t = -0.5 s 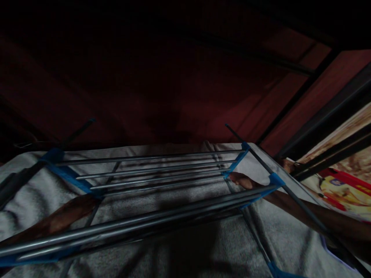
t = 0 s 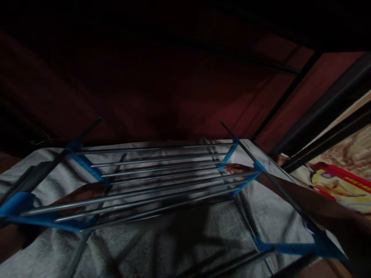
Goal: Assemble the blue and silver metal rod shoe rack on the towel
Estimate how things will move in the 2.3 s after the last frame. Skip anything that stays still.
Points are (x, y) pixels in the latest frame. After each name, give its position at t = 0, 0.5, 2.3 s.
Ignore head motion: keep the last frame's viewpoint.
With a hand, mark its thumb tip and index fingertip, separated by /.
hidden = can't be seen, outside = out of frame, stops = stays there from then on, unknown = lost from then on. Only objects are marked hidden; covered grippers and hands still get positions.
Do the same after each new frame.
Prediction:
blue and silver metal rod shoe rack: hidden (170, 229) (171, 213)

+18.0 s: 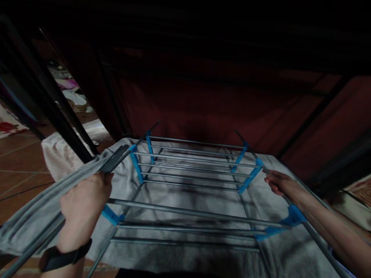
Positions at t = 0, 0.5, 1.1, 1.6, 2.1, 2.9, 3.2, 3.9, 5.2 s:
blue and silver metal rod shoe rack: (194, 192) (195, 178) (194, 176) (194, 176) (195, 175) (198, 173) (198, 173) (198, 173) (194, 184)
left hand: (113, 173)/(102, 179) (130, 156)/(122, 162) (134, 155)/(126, 158) (224, 199)/(232, 193) (265, 199)/(271, 195) (272, 196)/(273, 198) (273, 194)/(272, 197) (270, 195)/(269, 197) (208, 243)/(214, 236)

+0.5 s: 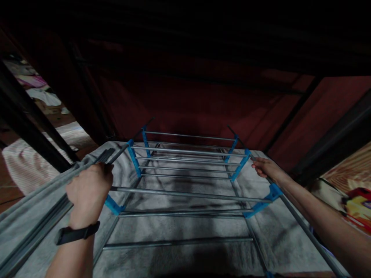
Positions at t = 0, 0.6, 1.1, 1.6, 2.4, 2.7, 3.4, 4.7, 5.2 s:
blue and silver metal rod shoe rack: (187, 179) (186, 177) (186, 177) (187, 176) (190, 174) (190, 174) (190, 174) (186, 186) (186, 187)
left hand: (114, 162)/(106, 168) (119, 160)/(110, 164) (216, 199)/(224, 193) (254, 194)/(260, 190) (261, 191)/(262, 192) (262, 189)/(261, 192) (259, 190)/(258, 192) (203, 244)/(208, 236) (177, 249)/(184, 245)
right hand: (249, 159)/(252, 161) (249, 158)/(249, 158) (267, 176)/(260, 175) stops

